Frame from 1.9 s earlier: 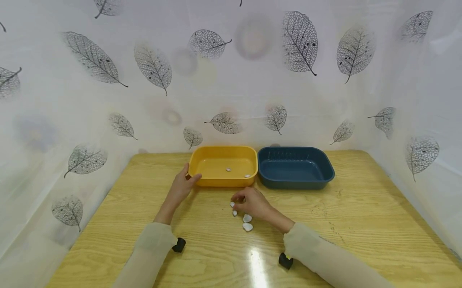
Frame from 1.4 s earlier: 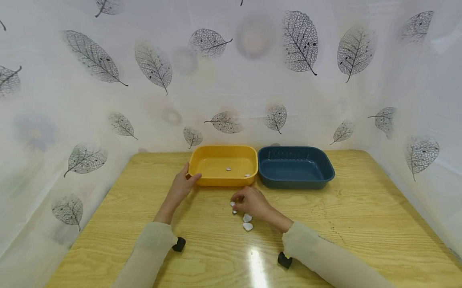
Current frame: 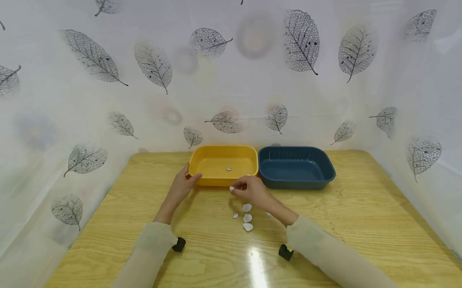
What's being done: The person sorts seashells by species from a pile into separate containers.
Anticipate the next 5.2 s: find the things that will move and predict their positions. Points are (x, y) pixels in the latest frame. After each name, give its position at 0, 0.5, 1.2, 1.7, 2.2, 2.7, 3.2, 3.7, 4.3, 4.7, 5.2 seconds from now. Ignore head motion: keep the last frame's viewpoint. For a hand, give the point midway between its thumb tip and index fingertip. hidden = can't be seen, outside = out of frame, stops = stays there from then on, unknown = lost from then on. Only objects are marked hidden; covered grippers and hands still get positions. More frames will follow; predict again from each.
small white seashell: (232, 189) (234, 170) (237, 157) (237, 155) (237, 171) stops
right hand: (230, 191) (232, 171) (236, 159) (235, 156) (238, 155) (239, 171) (241, 195) (238, 208) (236, 215) stops

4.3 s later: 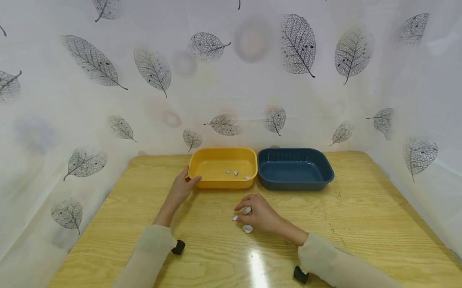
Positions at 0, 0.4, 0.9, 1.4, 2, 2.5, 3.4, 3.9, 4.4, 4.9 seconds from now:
small white seashell: (235, 218) (235, 218) (235, 218) (235, 219) (235, 219) (234, 219) (235, 207) (233, 187) (229, 171) (227, 166)
right hand: (235, 217) (235, 218) (234, 220) (234, 220) (234, 221) (233, 221) (233, 209) (231, 189) (228, 173) (226, 166)

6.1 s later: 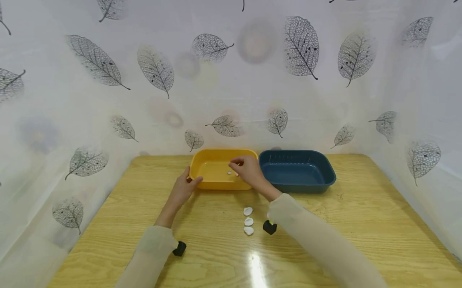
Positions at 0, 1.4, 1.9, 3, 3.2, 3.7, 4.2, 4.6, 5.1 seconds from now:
right hand: (229, 163) (284, 169) (304, 170) (337, 171) (335, 172) (330, 173) stops

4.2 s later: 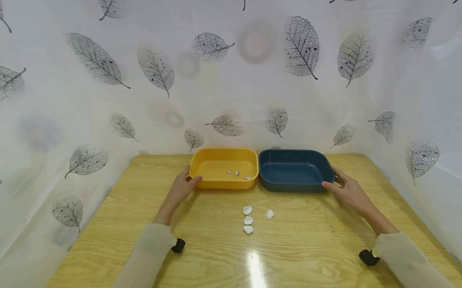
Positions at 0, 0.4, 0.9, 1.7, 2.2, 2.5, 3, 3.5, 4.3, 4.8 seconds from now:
large white seashell: (248, 210) (248, 210) (248, 210) (248, 210) (248, 210) (248, 210) (248, 210) (248, 210) (248, 202) (261, 181)

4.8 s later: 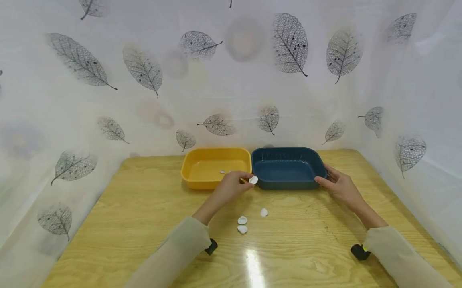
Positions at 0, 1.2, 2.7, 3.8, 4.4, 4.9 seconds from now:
large white seashell: (253, 180) (268, 165) (263, 179) stops
left hand: (255, 183) (270, 166) (251, 191) (240, 219) stops

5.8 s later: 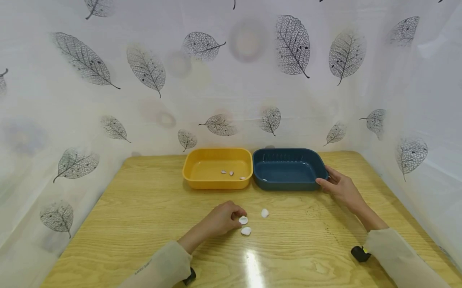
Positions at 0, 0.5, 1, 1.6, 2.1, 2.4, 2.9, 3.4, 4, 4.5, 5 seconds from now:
large white seashell: (243, 220) (244, 215) (252, 193) (260, 165) (266, 160) (266, 159) (262, 176) stops
left hand: (244, 222) (246, 218) (253, 196) (261, 168) (267, 162) (268, 161) (267, 160) (267, 163) (255, 193) (244, 215) (242, 223)

